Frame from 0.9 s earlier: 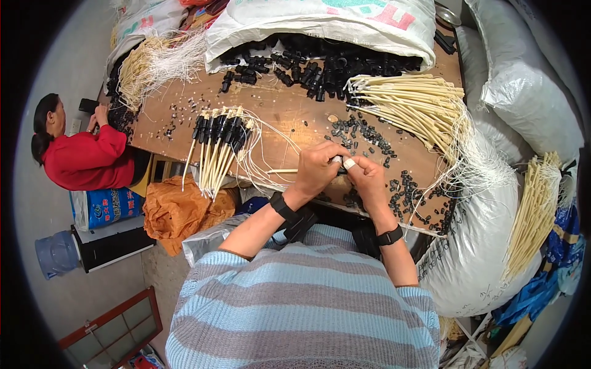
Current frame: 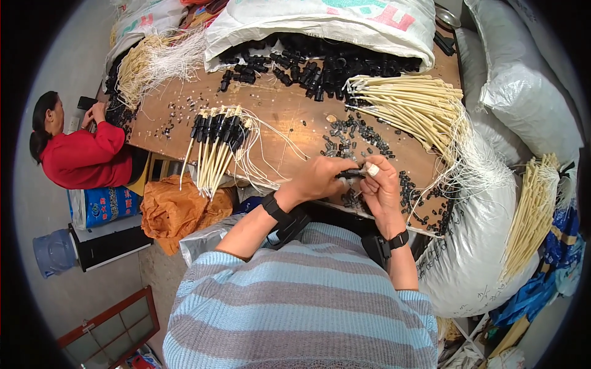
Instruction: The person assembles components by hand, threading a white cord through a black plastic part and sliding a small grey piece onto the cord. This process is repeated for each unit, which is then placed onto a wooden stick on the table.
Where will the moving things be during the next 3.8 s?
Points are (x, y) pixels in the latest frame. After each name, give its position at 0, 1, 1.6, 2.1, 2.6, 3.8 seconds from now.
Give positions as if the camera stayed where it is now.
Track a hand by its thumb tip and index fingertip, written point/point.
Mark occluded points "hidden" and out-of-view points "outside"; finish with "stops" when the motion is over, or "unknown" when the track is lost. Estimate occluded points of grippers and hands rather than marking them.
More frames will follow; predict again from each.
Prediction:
assembled stick with black fitting and cord: (332, 175) (221, 150) hidden hidden hidden hidden
black plastic fitting: hidden hidden (313, 92) (313, 122) (317, 135) (336, 154)
pale stick with white cord: hidden hidden hidden (387, 133) (366, 145) (360, 154)
black plastic fitting: hidden hidden (305, 83) (306, 112) (312, 116) hidden
left hand: (340, 173)/(354, 159) (224, 128)/(221, 116) (304, 104)/(313, 87) (298, 125)/(293, 121) (303, 133)/(315, 122) (328, 152)/(345, 142)
right hand: (365, 165)/(362, 159) (321, 164)/(317, 158) (405, 138)/(409, 133) (401, 146)/(403, 145) (372, 150)/(371, 142) (373, 159)/(372, 129)

